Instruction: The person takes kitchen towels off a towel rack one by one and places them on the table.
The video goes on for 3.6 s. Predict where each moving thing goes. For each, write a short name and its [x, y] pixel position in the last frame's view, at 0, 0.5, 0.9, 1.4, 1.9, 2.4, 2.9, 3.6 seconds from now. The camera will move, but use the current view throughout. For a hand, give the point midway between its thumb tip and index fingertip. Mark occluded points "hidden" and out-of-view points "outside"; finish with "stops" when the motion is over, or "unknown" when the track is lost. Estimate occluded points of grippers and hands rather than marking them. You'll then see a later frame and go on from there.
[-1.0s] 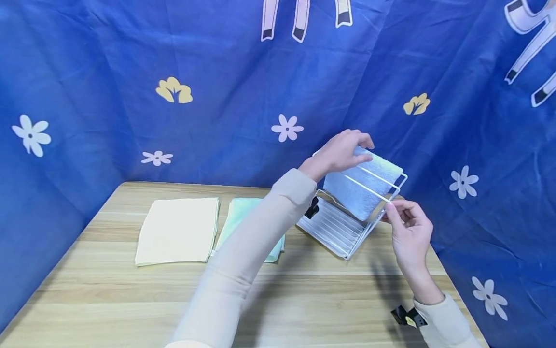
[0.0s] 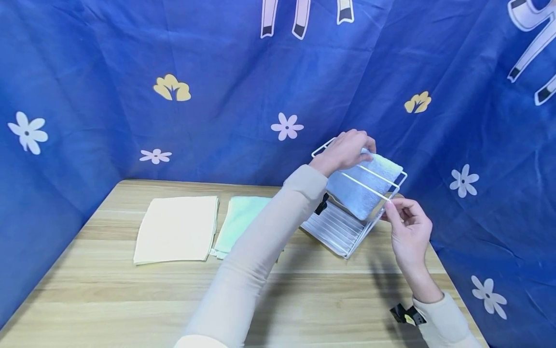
light blue towel: [363, 182] [364, 180] [364, 172] [363, 163] [360, 146] [353, 130] [340, 121] [320, 121]
left hand: [360, 156] [360, 154] [355, 144] [349, 133] [335, 119] [321, 106] [309, 92] [288, 82]

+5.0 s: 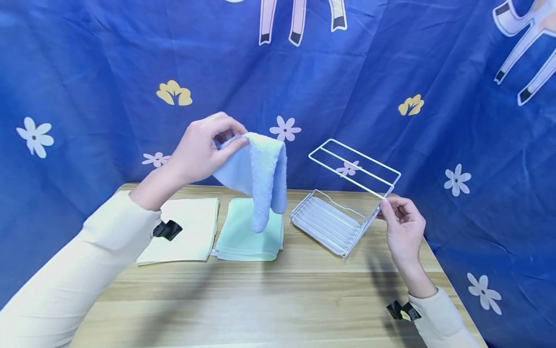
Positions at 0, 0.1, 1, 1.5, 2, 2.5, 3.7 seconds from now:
light blue towel: [258, 172] [254, 180] [236, 236] [243, 276] [248, 312] [244, 305] [246, 306]
left hand: [231, 138] [227, 145] [214, 211] [223, 248] [237, 283] [237, 268] [242, 269]

